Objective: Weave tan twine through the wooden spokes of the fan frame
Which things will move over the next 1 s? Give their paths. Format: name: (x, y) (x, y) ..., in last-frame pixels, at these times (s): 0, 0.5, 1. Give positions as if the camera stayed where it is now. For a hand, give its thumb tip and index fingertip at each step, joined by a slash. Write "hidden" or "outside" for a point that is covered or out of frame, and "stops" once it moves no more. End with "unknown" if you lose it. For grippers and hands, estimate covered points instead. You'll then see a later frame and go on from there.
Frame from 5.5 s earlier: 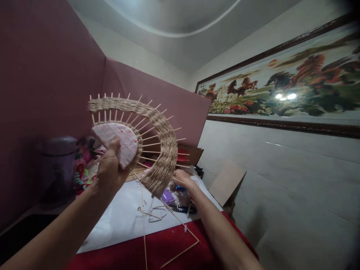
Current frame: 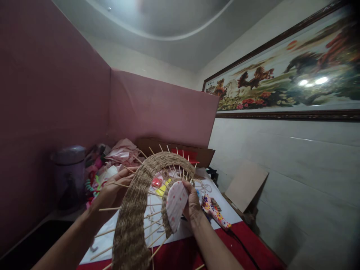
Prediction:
right hand: (175, 183)/(171, 182) (180, 181)/(173, 185) (177, 184)/(175, 188)

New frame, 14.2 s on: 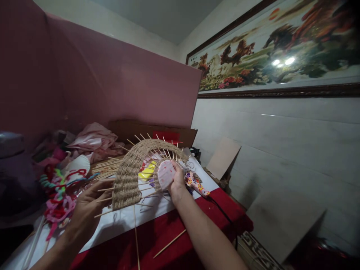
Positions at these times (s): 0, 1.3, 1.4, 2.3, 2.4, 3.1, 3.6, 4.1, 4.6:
twine-woven fan frame with wooden spokes and pink hub: (149, 169) (145, 164) (145, 164) (134, 168) (131, 168) (127, 166) (128, 165) (130, 165) (127, 168)
left hand: (119, 193)/(116, 181) (94, 182)/(102, 177) (95, 183)/(103, 178) (92, 181)/(90, 189) (88, 181)/(87, 188) (90, 180)/(93, 186) stops
right hand: (172, 160)/(169, 163) (160, 166)/(159, 165) (160, 166)/(160, 165) (157, 165)/(144, 181) (158, 167)/(147, 192) (111, 187)/(97, 177) (113, 182)/(98, 175) (97, 179)/(85, 172) (109, 162)/(99, 157)

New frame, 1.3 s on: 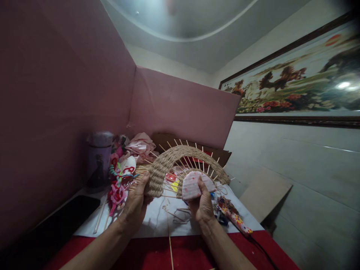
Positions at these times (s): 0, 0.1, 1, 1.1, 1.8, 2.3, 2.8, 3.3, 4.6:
twine-woven fan frame with wooden spokes and pink hub: (187, 172) (187, 172) (176, 173) (173, 172) (171, 170) (171, 169) (174, 170) (172, 171) (184, 168)
left hand: (150, 175)/(153, 174) (150, 176)/(153, 175) (145, 175)/(144, 181) (143, 174)/(142, 180) (145, 173)/(145, 179) (146, 173)/(146, 181) (147, 172)/(145, 183) (146, 172)/(146, 181) (152, 175)/(154, 179)
right hand: (199, 177)/(197, 177) (199, 178)/(198, 176) (195, 176)/(182, 189) (195, 179)/(184, 200) (156, 185)/(148, 173) (158, 181)/(149, 172) (149, 174)/(143, 166) (160, 163)/(153, 157) (186, 179)/(184, 179)

